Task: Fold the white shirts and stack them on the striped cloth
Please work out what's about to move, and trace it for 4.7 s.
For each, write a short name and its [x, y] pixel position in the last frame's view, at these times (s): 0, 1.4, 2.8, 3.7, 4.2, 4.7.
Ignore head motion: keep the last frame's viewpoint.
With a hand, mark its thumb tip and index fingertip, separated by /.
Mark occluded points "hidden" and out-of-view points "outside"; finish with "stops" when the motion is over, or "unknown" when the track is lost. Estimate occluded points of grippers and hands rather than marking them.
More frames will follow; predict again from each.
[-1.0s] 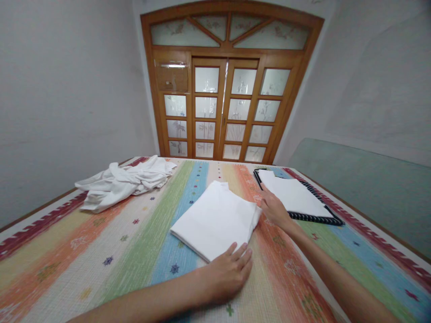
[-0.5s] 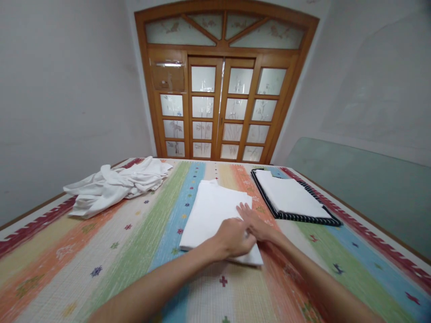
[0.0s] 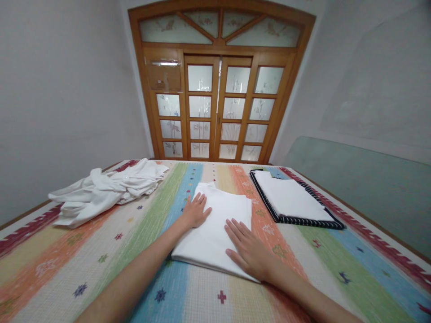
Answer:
folded white shirt: [215, 229] [215, 229] [215, 229] [229, 234] [232, 233] [235, 228]
left hand: [210, 209]/[207, 199] [214, 206]/[213, 196] [176, 221]/[178, 219] [203, 234]/[197, 231] [206, 225]/[205, 226] [211, 219]/[209, 209]
right hand: [229, 253]/[223, 228] [231, 272]/[220, 243] [254, 230]/[251, 233] [246, 222]/[244, 223] [249, 217]/[242, 223] [252, 216]/[246, 205]

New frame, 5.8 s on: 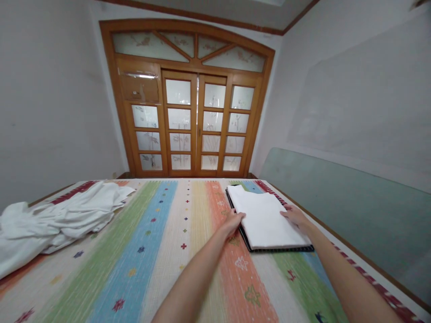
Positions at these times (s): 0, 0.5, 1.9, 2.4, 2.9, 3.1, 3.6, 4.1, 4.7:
folded white shirt: [264, 218] [264, 231] stops
crumpled white shirt: [40, 223] [40, 223] [28, 230] [42, 227] [42, 224] [32, 217] [121, 232] [111, 241] [123, 245]
left hand: [245, 215]/[242, 210] [246, 228]/[242, 216] [81, 220]/[79, 216] [27, 220]/[25, 226] [19, 215]/[17, 222] [49, 198]/[48, 202] [182, 253]/[184, 252] [149, 241]/[155, 223] [166, 270]/[163, 281]
right hand: [280, 212]/[280, 208] [261, 206]/[261, 198] [196, 236]/[196, 226] [196, 236]/[196, 227] [196, 236]/[196, 226] [196, 236]/[195, 226] [200, 231]/[197, 227] [200, 233]/[199, 226] [198, 229]/[194, 233]

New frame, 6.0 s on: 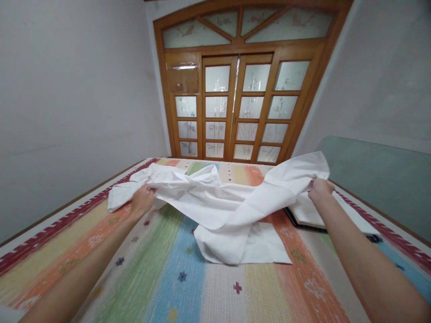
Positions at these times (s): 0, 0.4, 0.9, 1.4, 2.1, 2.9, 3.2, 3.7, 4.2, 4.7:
crumpled white shirt: [226, 211] [223, 217] [221, 219] [216, 216] [210, 236] [213, 238] [207, 235] [204, 238] [208, 242] [211, 238]
left hand: [153, 189]/[155, 189] [169, 194]/[171, 179] [192, 187]/[191, 191] [144, 181]/[145, 187] [188, 203]/[187, 203] [197, 181]/[196, 188] [164, 167]/[166, 174] [162, 183]/[167, 173] [190, 191]/[199, 184] [190, 188]/[193, 190]
right hand: [310, 178]/[313, 173] [277, 183]/[282, 174] [235, 212]/[234, 212] [265, 203]/[261, 204] [237, 217]/[246, 229] [249, 220]/[243, 213] [249, 215]/[247, 217] [237, 221]/[230, 219] [232, 230]/[222, 209] [235, 220]/[234, 214]

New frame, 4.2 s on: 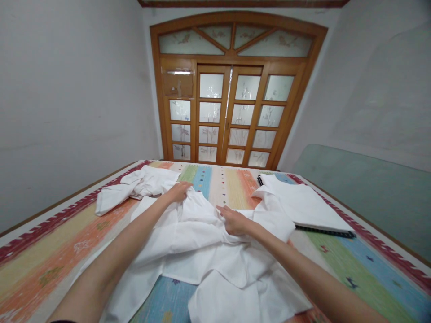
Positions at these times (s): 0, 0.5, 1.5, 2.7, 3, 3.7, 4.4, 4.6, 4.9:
crumpled white shirt: [202, 244] [204, 240] [201, 233] [200, 233] [206, 229] [206, 237] [207, 230] stops
left hand: [184, 193]/[193, 186] [184, 190]/[187, 192] [178, 192]/[180, 185] [177, 197]/[185, 190] [185, 198]/[186, 189] unknown
right hand: [225, 231]/[216, 211] [228, 221]/[227, 215] [234, 221]/[229, 220] [211, 199]/[209, 190] [223, 188]/[224, 182] [220, 207]/[218, 194] [231, 184]/[230, 182] [232, 190]/[231, 190] [233, 187]/[237, 192]

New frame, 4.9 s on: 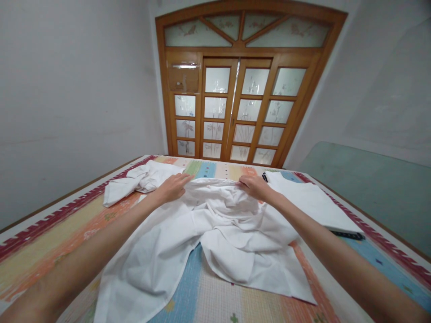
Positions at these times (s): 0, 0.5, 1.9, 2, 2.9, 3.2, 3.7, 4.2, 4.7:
left hand: [181, 188]/[194, 179] [188, 185]/[190, 188] [220, 188]/[221, 188] [220, 189]/[218, 191] [197, 192]/[187, 192] [203, 188]/[201, 187] [203, 185]/[201, 190] [195, 187]/[192, 192] [192, 185]/[184, 190]
right hand: [237, 183]/[241, 188] [236, 188]/[236, 188] [234, 185]/[232, 186] [237, 185]/[233, 188] [240, 181]/[246, 184] [237, 181]/[243, 186] [245, 187]/[247, 189] [254, 176]/[257, 183] [251, 167]/[257, 173]

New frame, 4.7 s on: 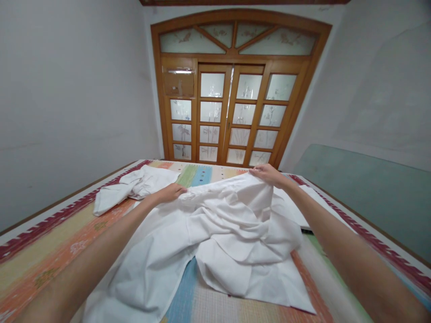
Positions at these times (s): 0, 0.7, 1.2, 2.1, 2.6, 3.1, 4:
crumpled white shirt: [209, 233] [204, 233] [206, 223] [200, 218] [204, 217] [205, 216] [207, 226]
left hand: [187, 191]/[179, 196] [166, 199]/[165, 198] [186, 172]/[184, 172] [171, 197]/[171, 192] [196, 240]/[194, 235] [159, 233]/[165, 238] [224, 206]/[219, 200]
right hand: [246, 171]/[252, 177] [258, 193]/[258, 191] [237, 175]/[236, 173] [210, 188]/[208, 186] [255, 232]/[249, 217] [281, 186]/[279, 189] [222, 299]/[229, 297]

